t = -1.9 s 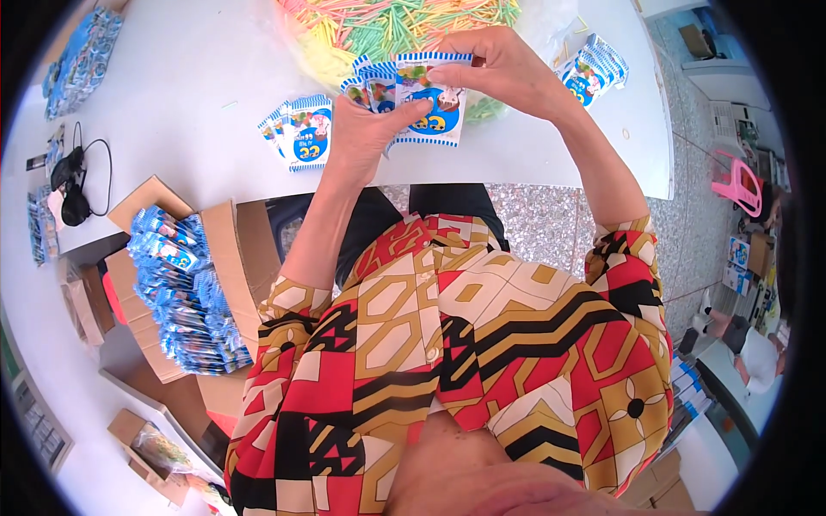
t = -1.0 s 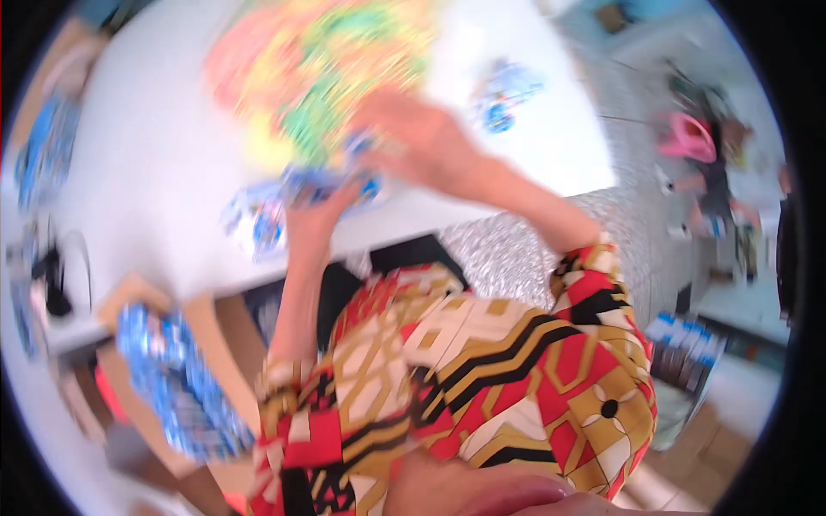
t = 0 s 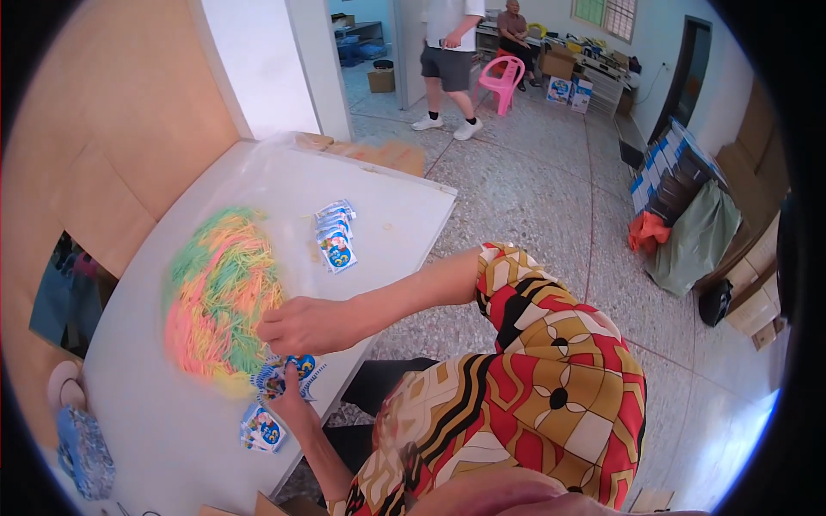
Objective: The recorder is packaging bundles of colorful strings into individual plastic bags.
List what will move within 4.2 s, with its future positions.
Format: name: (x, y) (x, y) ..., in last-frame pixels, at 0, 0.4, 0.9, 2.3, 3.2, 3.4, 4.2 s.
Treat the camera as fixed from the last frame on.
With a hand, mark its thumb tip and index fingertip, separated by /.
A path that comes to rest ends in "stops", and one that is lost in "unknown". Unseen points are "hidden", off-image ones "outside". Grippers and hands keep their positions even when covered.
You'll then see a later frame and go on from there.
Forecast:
stack of blue-and-white plastic bags: (271, 381) (271, 372) (275, 371) (246, 424) (260, 412) (261, 409) (263, 394)
blue-and-white plastic bag: (301, 365) (302, 362) (306, 360) (260, 394) (273, 383) (274, 379) (277, 363)
bundle of pink and orange strings: hidden hidden hidden hidden hidden (248, 274) (239, 315)
left hand: (289, 366)/(270, 357) (292, 359)/(269, 348) (295, 358)/(275, 348) (264, 403)/(253, 399) (277, 392)/(267, 387) unknown
right hand: (294, 352)/(289, 346) (295, 354)/(290, 341) (290, 359)/(288, 349) (247, 293)/(241, 291) (252, 290)/(247, 287) (250, 281)/(255, 276) (234, 319)/(230, 319)

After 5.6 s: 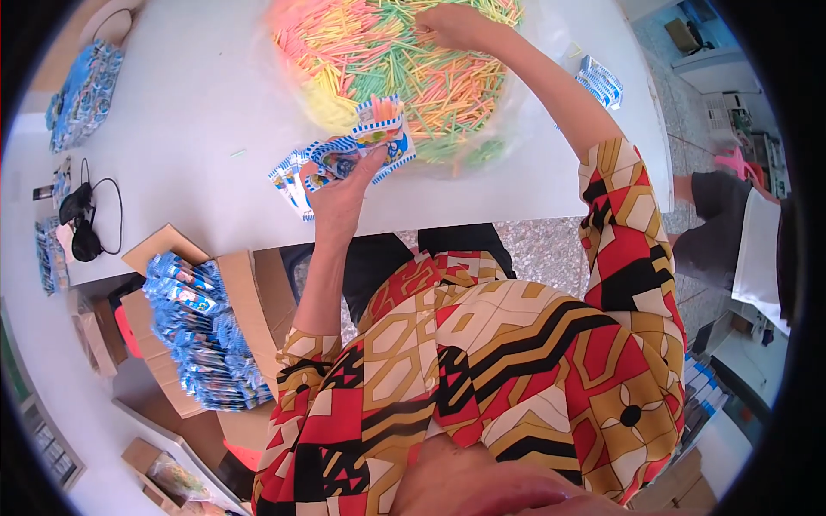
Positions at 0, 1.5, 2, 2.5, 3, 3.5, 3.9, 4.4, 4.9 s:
stack of blue-and-white plastic bags: (336, 159) (365, 149) (355, 148) (368, 147) (396, 160) (398, 150) (366, 149) (374, 156) (363, 152)
blue-and-white plastic bag: (386, 138) (417, 144) (402, 139) (500, 110) (546, 110) (554, 119) stops
small bunch of green and yellow strings: hidden (429, 78) (400, 96) hidden hidden hidden hidden hidden hidden
left hand: (380, 152)/(365, 140) (409, 150)/(387, 137) (402, 148)/(392, 136) (403, 141)/(401, 136) (418, 148)/(419, 143) (428, 147)/(420, 138) (414, 154)/(404, 136) stops
right hand: (428, 34)/(428, 27) (425, 97)/(422, 91) (432, 89)/(417, 72) (513, 99)/(505, 87) (564, 102)/(563, 98) (464, 118)/(460, 101) (434, 125)/(437, 122) (424, 137)/(416, 119) (436, 135)/(424, 109)

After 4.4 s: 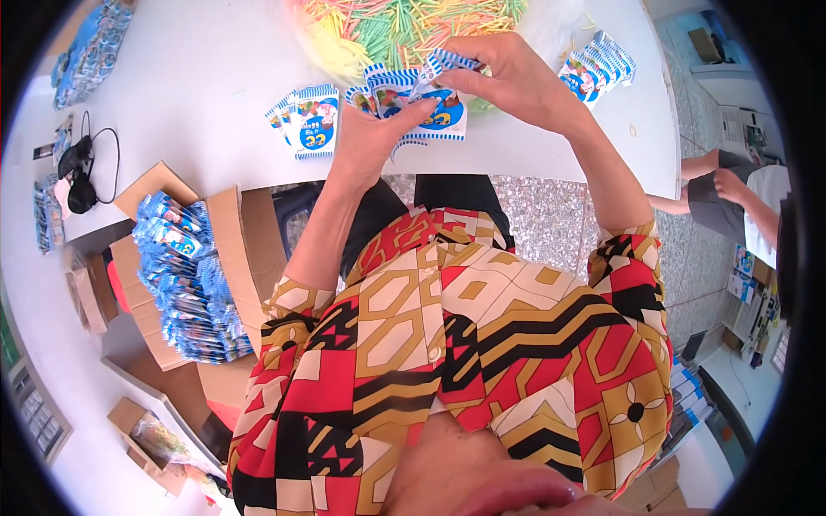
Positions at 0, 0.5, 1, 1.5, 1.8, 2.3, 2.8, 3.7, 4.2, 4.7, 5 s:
stack of blue-and-white plastic bags: (382, 95) (371, 91) (374, 99) (385, 111) (379, 88) (369, 79) (366, 84) (368, 84) (381, 78) (385, 74) (390, 70)
blue-and-white plastic bag: (440, 99) (423, 89) (429, 98) (448, 99) (427, 74) (423, 69) (422, 70) (435, 73) (435, 70) (432, 69) (440, 70)
bundle of green strings: hidden hidden hidden hidden hidden hidden hidden outside outside outside (478, 11)
left hand: (431, 104)/(420, 82) (426, 102)/(415, 80) (428, 112)/(414, 99) (436, 120)/(431, 104) (426, 98)/(416, 82) (423, 87)/(414, 74) (424, 92)/(415, 75) (424, 93)/(415, 75) (430, 89)/(419, 72) (434, 83)/(422, 68) (437, 80)/(422, 67)
right hand: (439, 79)/(431, 63) (452, 75)/(442, 47) (449, 98)/(446, 92) (443, 92)/(443, 86) (459, 15)/(457, 17) outside outside outside/(489, 0) (469, 8)/outside (449, 20)/(440, 1) (443, 15)/(424, 1)

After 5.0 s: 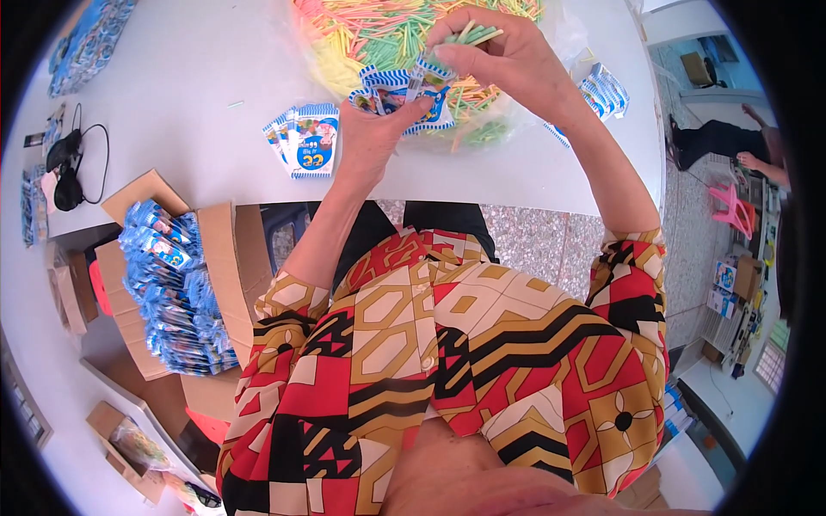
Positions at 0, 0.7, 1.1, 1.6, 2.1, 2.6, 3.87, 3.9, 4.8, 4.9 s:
stack of blue-and-white plastic bags: (381, 93) (383, 89) (376, 89) (388, 104) (400, 110) (406, 107) (371, 110) (372, 111) (377, 112) (378, 108)
blue-and-white plastic bag: (430, 95) (445, 90) (444, 85) (536, 89) (560, 115) (585, 117) stops
bundle of green strings: (467, 39) (443, 62) (436, 56) hidden hidden hidden hidden hidden hidden hidden
left hand: (426, 103)/(412, 90) (431, 98)/(418, 80) (426, 101)/(412, 76) (415, 96)/(423, 89) (424, 102)/(428, 97) (442, 113)/(434, 101) (425, 126)/(413, 95) stops
right hand: (434, 42)/(418, 28) (453, 13)/(419, 27) (463, 49)/(444, 39) (552, 88)/(543, 75) (575, 112)/(576, 105) (461, 104)/(459, 89) (456, 82)/(442, 60) (453, 88)/(441, 64) (446, 117)/(442, 107) (451, 82)/(448, 73)

